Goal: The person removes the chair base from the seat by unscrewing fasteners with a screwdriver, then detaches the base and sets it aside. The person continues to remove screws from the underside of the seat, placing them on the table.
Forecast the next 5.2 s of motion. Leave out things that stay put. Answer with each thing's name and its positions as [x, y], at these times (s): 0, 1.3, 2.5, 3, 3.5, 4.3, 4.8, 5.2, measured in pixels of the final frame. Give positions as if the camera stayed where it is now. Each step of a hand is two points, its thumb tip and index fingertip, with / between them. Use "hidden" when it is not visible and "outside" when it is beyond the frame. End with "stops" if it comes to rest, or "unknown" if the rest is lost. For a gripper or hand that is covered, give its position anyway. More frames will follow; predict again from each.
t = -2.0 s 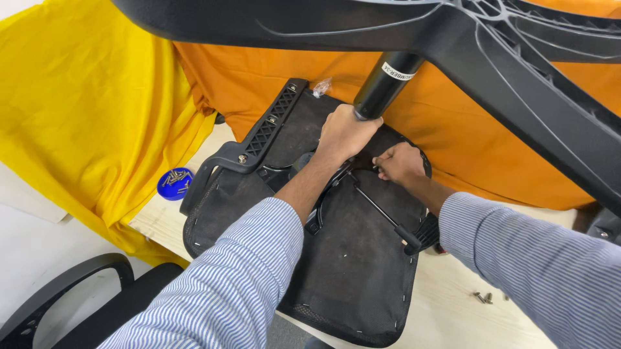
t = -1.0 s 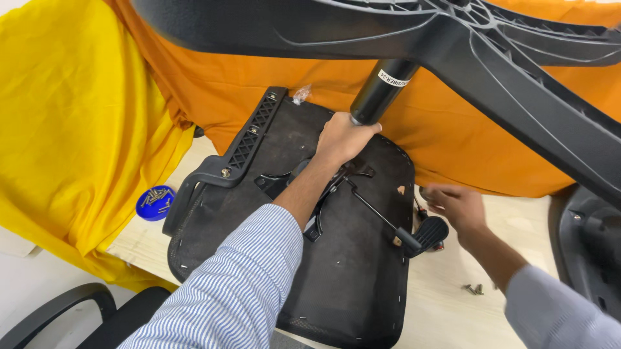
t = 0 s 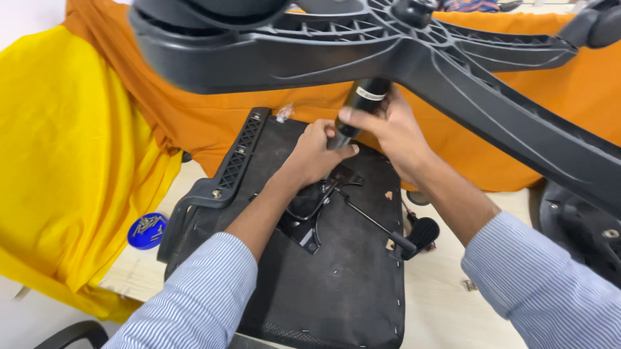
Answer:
black wheeled chair base with gas lift: [375, 85] [455, 115] outside outside outside outside outside [584, 233]
left hand: [356, 150]/[333, 130] [315, 221]/[305, 189] [528, 273]/[515, 229] outside/[603, 250] [614, 284]/[616, 237] outside outside [586, 211]/[598, 188]
right hand: [350, 111]/[364, 91] [380, 96]/[386, 90] outside outside outside outside outside [611, 177]/outside

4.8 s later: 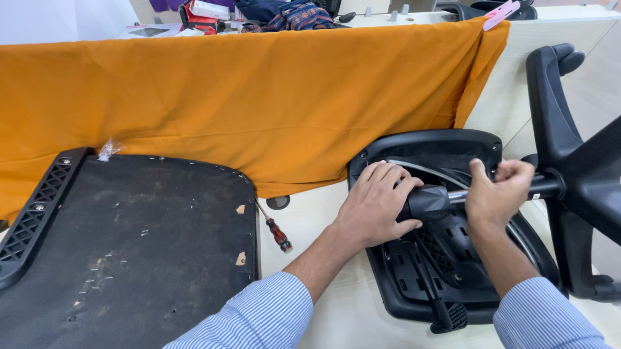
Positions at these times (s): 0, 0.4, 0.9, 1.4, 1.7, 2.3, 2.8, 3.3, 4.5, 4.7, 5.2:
black wheeled chair base with gas lift: [543, 185] [390, 198] stops
black chair seat with armrest: [131, 252] [131, 252] [131, 252] [114, 280] [115, 278] [125, 278] [120, 278] [108, 277] [83, 278] stops
left hand: [419, 226]/[419, 183] [346, 192]/[346, 172] [187, 257]/[189, 242] [30, 262]/outside [18, 250]/[3, 231] [33, 241]/[0, 237] [57, 231]/[8, 208] [45, 233]/[6, 201] [11, 306]/outside outside outside/[0, 262]
right hand: [473, 161]/[498, 167] [356, 160]/[364, 152] [270, 252]/[272, 243] [233, 261]/[254, 255] [235, 257]/[249, 256] [248, 246]/[264, 247] [245, 247]/[259, 252] [249, 248]/[261, 252] [143, 266]/[149, 274] [145, 257]/[152, 267] [247, 231]/[251, 224]

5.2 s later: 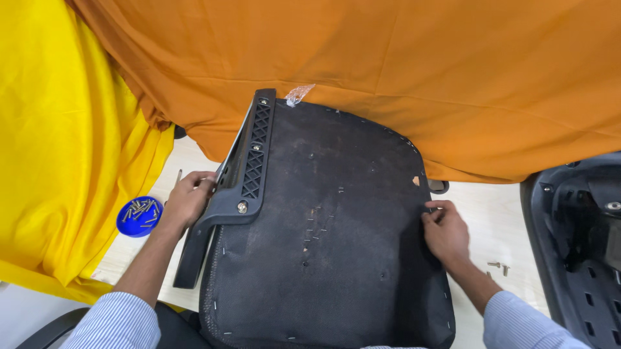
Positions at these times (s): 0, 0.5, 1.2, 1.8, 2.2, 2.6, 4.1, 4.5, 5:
red and black screwdriver: [435, 214] [435, 210] [334, 218] [313, 209] [299, 204] [258, 182] [253, 167] [253, 166] [240, 176]
left hand: [209, 180]/[213, 177] [247, 208]/[224, 174] [248, 217]/[241, 207] [241, 218]/[241, 207] [242, 218]/[242, 209] [242, 217]/[241, 206] [251, 202]/[239, 196] [241, 215]/[234, 205] [243, 211]/[230, 202]
right hand: [424, 214]/[427, 207] [438, 225]/[444, 219] [356, 223]/[342, 213] [334, 212]/[321, 201] [319, 206]/[308, 195] [256, 179]/[245, 158] [238, 149]/[269, 142] [246, 175]/[241, 172] [228, 164]/[242, 149]

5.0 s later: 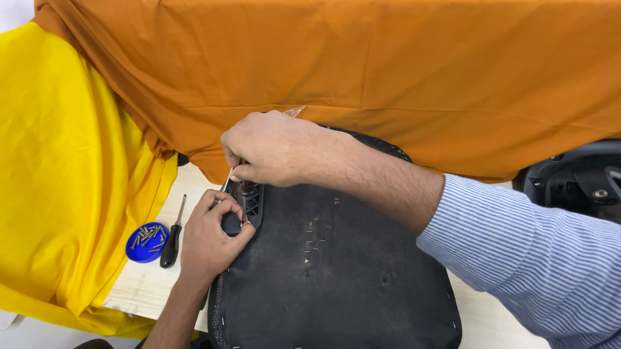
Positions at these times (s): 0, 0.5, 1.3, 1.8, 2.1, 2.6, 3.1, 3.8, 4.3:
red and black screwdriver: [243, 189] [234, 184] [218, 174] [237, 182] [239, 179] [247, 195] [246, 185] [251, 185] [254, 184]
left hand: [249, 225]/[237, 217] [246, 224]/[233, 220] [240, 216]/[248, 211] [250, 210]/[243, 204] [255, 208]/[239, 208] [241, 242]/[244, 225] [243, 235]/[238, 223] stops
right hand: [232, 179]/[243, 165] [243, 179]/[261, 162] [226, 192]/[218, 159] [242, 165]/[234, 150] [214, 165]/[232, 159] [261, 195]/[233, 198] [242, 190]/[242, 186] [246, 197]/[240, 185] [241, 199]/[248, 161]

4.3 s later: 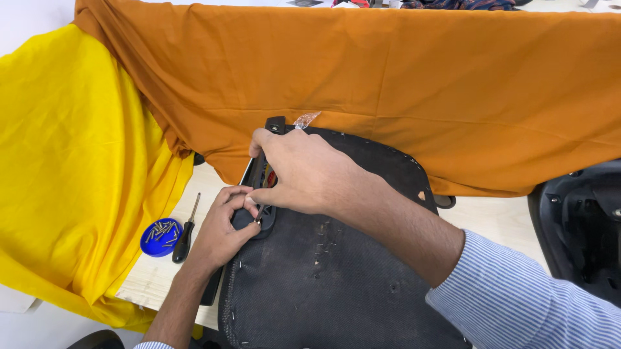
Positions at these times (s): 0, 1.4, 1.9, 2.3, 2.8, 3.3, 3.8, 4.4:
red and black screwdriver: [270, 179] [272, 178] [274, 183] [276, 175] [267, 179] [262, 157] [291, 160] [275, 164]
left hand: [257, 228]/[251, 218] [265, 227]/[253, 219] [257, 230]/[254, 217] [262, 227]/[255, 217] [263, 226]/[255, 217] [245, 159]/[254, 137] [300, 164]/[303, 141] [293, 160]/[277, 134]
right hand: [257, 193]/[265, 157] [268, 189]/[256, 171] [261, 167]/[271, 146] [276, 189]/[258, 170] [262, 183]/[266, 158] [255, 175]/[263, 151] [259, 222]/[265, 208] [262, 215]/[267, 209]

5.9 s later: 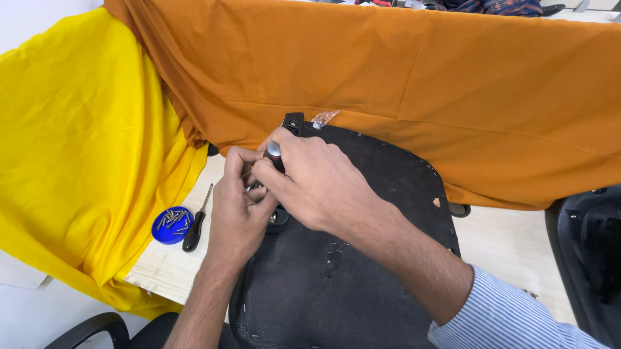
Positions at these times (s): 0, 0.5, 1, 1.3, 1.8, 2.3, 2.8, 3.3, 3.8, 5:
red and black screwdriver: [274, 163] [277, 165] [289, 171] [295, 176] [274, 179] [281, 174] [278, 172] [298, 186] [285, 186] [273, 191]
left hand: [279, 181]/[266, 164] [279, 188]/[263, 156] [288, 189]/[270, 182] [257, 205]/[255, 183] [276, 160]/[295, 147] [296, 171]/[299, 149] [265, 146]/[295, 152] [322, 188]/[306, 168] [295, 223]/[276, 212] [280, 223]/[267, 222]
right hand: [262, 164]/[281, 171] [262, 176]/[279, 158] [258, 177]/[269, 165] [257, 177]/[285, 186] [258, 206]/[255, 192] [272, 222]/[273, 212] [309, 186]/[296, 185] [278, 163]/[290, 166] [277, 195]/[293, 189] [271, 195]/[269, 187]

